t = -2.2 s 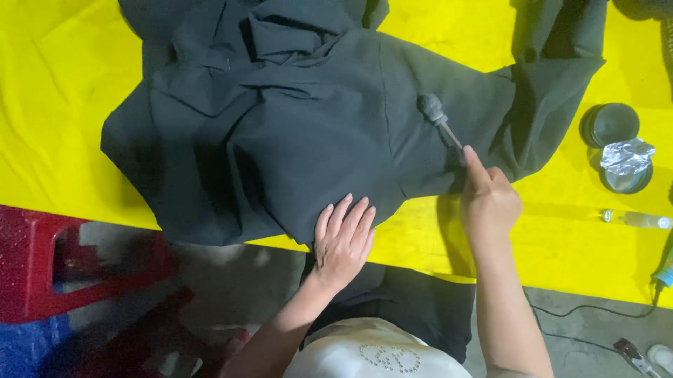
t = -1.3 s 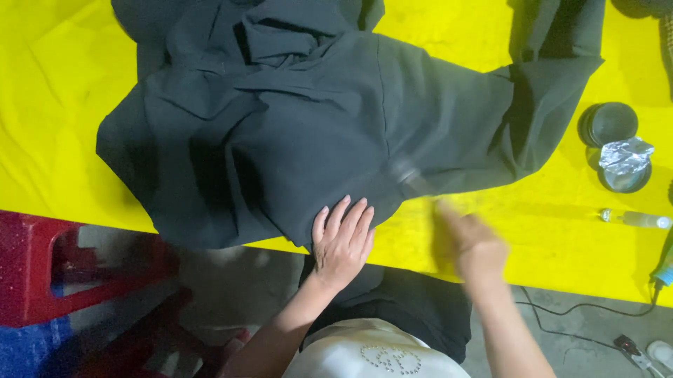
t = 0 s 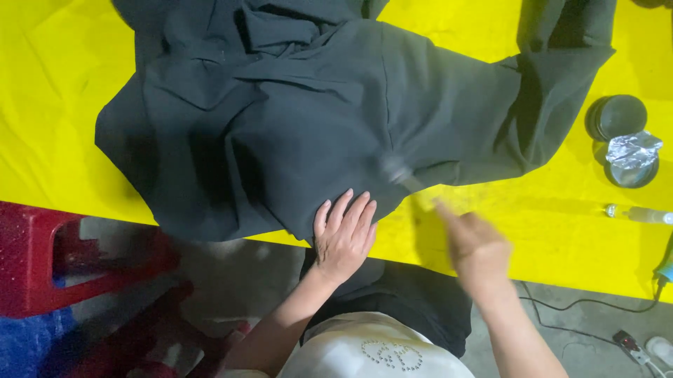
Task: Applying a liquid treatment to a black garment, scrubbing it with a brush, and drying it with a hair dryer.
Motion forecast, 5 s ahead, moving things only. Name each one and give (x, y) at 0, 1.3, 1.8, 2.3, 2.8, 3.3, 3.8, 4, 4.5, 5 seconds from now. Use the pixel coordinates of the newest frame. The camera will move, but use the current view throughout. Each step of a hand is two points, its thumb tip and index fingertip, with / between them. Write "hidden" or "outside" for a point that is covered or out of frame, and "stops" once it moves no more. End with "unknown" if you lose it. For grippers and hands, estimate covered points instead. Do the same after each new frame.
wooden stick brush with dark cloth tip: (417, 189) (432, 124) (455, 141) (465, 156) (412, 203) (472, 195) (473, 168) (450, 169) (516, 167) (471, 163)
right hand: (451, 220)/(432, 209) (473, 154)/(451, 141) (485, 174)/(468, 158) (494, 201)/(476, 178) (440, 239)/(435, 216) (501, 236)/(488, 217) (495, 212)/(482, 188) (479, 209)/(464, 189) (527, 206)/(531, 188) (490, 205)/(480, 184)

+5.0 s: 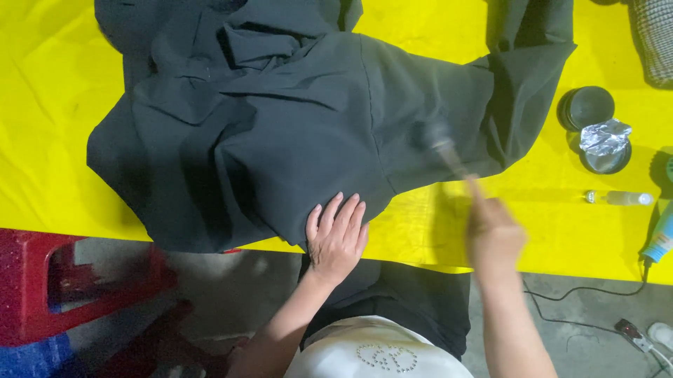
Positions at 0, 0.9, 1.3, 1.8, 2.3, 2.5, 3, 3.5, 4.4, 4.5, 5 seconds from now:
wooden stick brush with dark cloth tip: (454, 161) (417, 190) (421, 202) (461, 188) (471, 165) (461, 160) (461, 169) (536, 187) stops
small clear bottle: (618, 197) (618, 197) (618, 197) (618, 197) (618, 197) (618, 197) (618, 197) (618, 197) (618, 197) (618, 197) (636, 169)
left hand: (369, 222)/(367, 205) (369, 222)/(367, 205) (370, 223)/(367, 205) (371, 223)/(369, 205) (373, 223)/(371, 206) (373, 224)/(370, 205) (374, 222)/(371, 205) (373, 223)/(365, 204) (390, 208)/(380, 184) (406, 189)/(398, 167) (411, 189)/(414, 161)
right hand: (476, 199)/(464, 180) (447, 223)/(428, 206) (452, 239)/(436, 220) (482, 230)/(474, 209) (478, 214)/(480, 186) (469, 206)/(472, 187) (486, 212)/(496, 199) (622, 217)/(665, 224) (604, 211)/(622, 215) (616, 202)/(663, 202) (620, 168)/(629, 157)

